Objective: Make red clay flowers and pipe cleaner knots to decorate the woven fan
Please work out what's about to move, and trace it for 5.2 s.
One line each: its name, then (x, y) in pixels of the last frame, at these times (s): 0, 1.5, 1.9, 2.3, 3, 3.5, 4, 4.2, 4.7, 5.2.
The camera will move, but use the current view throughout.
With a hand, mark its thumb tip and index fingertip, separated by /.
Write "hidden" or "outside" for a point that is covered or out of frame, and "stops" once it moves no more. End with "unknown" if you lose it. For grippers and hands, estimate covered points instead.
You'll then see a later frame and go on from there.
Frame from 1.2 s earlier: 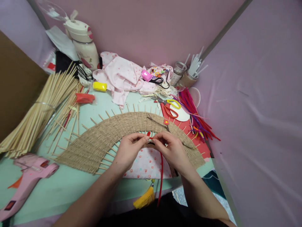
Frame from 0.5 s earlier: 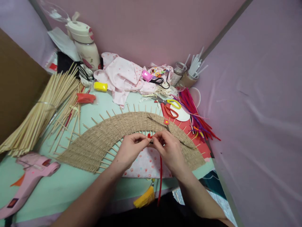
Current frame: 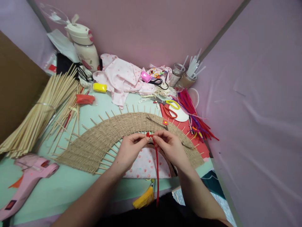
red pipe cleaner: (158, 165) (149, 170) (151, 170) (141, 168) (144, 180) (138, 180) (144, 179) (144, 180) (144, 179) (142, 168)
left hand: (150, 138)/(152, 139) (149, 138)/(151, 140) (152, 140)/(154, 142) (151, 138)/(152, 139) (156, 148)/(157, 151) (158, 149)/(158, 153) (161, 150)/(159, 151) (162, 150)/(158, 150) stops
right hand: (153, 137)/(153, 138) (150, 134)/(151, 137) (152, 135)/(154, 138) (154, 135)/(151, 129) (159, 146)/(157, 149) (161, 146)/(162, 150) (162, 145)/(163, 149) (162, 145)/(163, 149) (164, 148)/(164, 150) (165, 142)/(163, 142)

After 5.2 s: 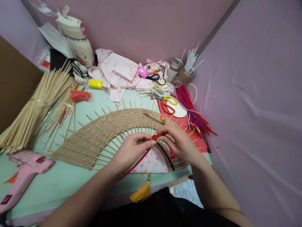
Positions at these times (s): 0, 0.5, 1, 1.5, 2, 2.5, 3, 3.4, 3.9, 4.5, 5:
red pipe cleaner: (137, 162) (144, 168) (142, 168) (153, 166) (153, 165) (152, 164) (152, 163) (152, 163) (155, 163) (151, 160) (154, 163)
left hand: (157, 143)/(156, 144) (154, 139)/(156, 144) (157, 143)/(157, 149) (158, 146)/(157, 148) (155, 141)/(155, 145) (153, 140)/(153, 145) (152, 137)/(152, 142) (154, 139)/(153, 138) (152, 140)/(153, 139) (154, 137)/(152, 137) (161, 143)/(155, 145)
right hand: (160, 137)/(158, 137) (154, 137)/(155, 137) (157, 139)/(158, 140) (159, 140)/(160, 144) (156, 136)/(159, 142) (153, 135)/(155, 140) (156, 130)/(155, 134) (153, 135)/(155, 139) (155, 137)/(157, 139) (157, 134)/(155, 129) (160, 141)/(158, 142)

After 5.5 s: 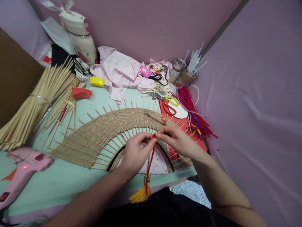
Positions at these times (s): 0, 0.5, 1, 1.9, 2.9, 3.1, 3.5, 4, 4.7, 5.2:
red pipe cleaner: (150, 163) (152, 162) (153, 162) (149, 167) (151, 160) (157, 159) (163, 153) (162, 155) (163, 157) (160, 153)
left hand: (155, 139)/(155, 140) (155, 139)/(154, 138) (159, 142)/(156, 140) (160, 148)/(157, 150) (154, 138)/(152, 140) (155, 138)/(156, 140) (151, 133)/(151, 136) (150, 134)/(148, 137) (149, 135)/(148, 139) (152, 134)/(151, 141)
right hand: (157, 134)/(158, 140) (156, 134)/(158, 139) (157, 132)/(153, 132) (159, 142)/(157, 145) (159, 131)/(156, 130) (155, 134)/(155, 135) (153, 135)/(153, 137) (150, 137)/(150, 142) (150, 135)/(153, 141) (151, 138)/(154, 143)

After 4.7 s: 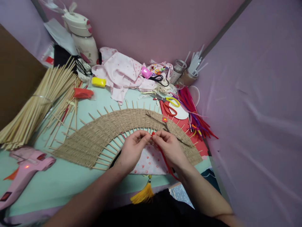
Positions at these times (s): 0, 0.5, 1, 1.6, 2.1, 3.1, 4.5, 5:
red pipe cleaner: (164, 157) (162, 154) (166, 152) (161, 156) (159, 159) (156, 161) stops
left hand: (150, 135)/(150, 139) (153, 135)/(152, 141) (150, 131)/(148, 135) (158, 134)/(157, 138) (156, 136)/(154, 140) (159, 141)/(157, 144) (157, 139)/(156, 142) (156, 137)/(155, 140)
right hand: (152, 136)/(154, 141) (153, 139)/(156, 143) (157, 133)/(157, 136) (158, 133)/(159, 133) (156, 134)/(157, 138) (156, 135)/(157, 140) (158, 135)/(155, 133) (161, 127)/(154, 132)

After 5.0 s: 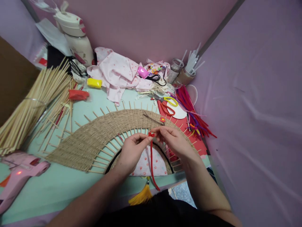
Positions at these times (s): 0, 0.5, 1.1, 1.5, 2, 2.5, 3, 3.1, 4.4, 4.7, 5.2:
red pipe cleaner: (151, 161) (157, 163) (160, 165) (156, 164) (157, 159) (158, 146) (157, 146) (155, 145) (149, 169) (129, 176) (116, 165)
left hand: (153, 138)/(152, 141) (155, 141)/(153, 144) (155, 138)/(155, 141) (156, 142)/(157, 145) (155, 136)/(153, 138) (149, 134)/(150, 136) (150, 142)/(151, 139) (150, 142)/(148, 133) (152, 142)/(147, 138) (153, 143)/(149, 138) (154, 144)/(150, 140)
right hand: (158, 128)/(152, 133) (153, 135)/(153, 137) (153, 133)/(154, 135) (154, 136)/(154, 138) (158, 132)/(154, 135) (153, 143)/(152, 145) (156, 141)/(156, 144) (154, 143)/(155, 145) (155, 145)/(151, 146) (156, 144)/(154, 147) (156, 143)/(155, 146)

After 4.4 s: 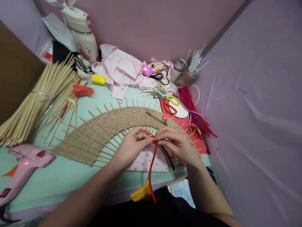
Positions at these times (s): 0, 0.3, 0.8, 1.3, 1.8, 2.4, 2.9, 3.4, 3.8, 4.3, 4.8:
red pipe cleaner: (152, 164) (133, 169) (120, 159) (119, 156) (143, 171) (146, 168) (148, 168) (150, 164) (149, 165) (151, 163) (157, 165)
left hand: (155, 138)/(150, 134) (157, 139)/(153, 135) (158, 139)/(153, 136) (157, 141)/(156, 143) (161, 147)/(157, 143) (160, 147)/(156, 144) (160, 148)/(157, 145) (159, 146)/(157, 147) (160, 146)/(160, 149) (158, 143)/(156, 141) (163, 143)/(151, 137)
right hand: (158, 141)/(154, 142) (159, 139)/(158, 143) (159, 139)/(159, 142) (161, 140)/(161, 143) (162, 139)/(160, 137) (162, 141)/(160, 142) (163, 143)/(160, 145) (160, 141)/(160, 144) (161, 143)/(162, 146) (160, 140)/(161, 144) (167, 143)/(159, 144)

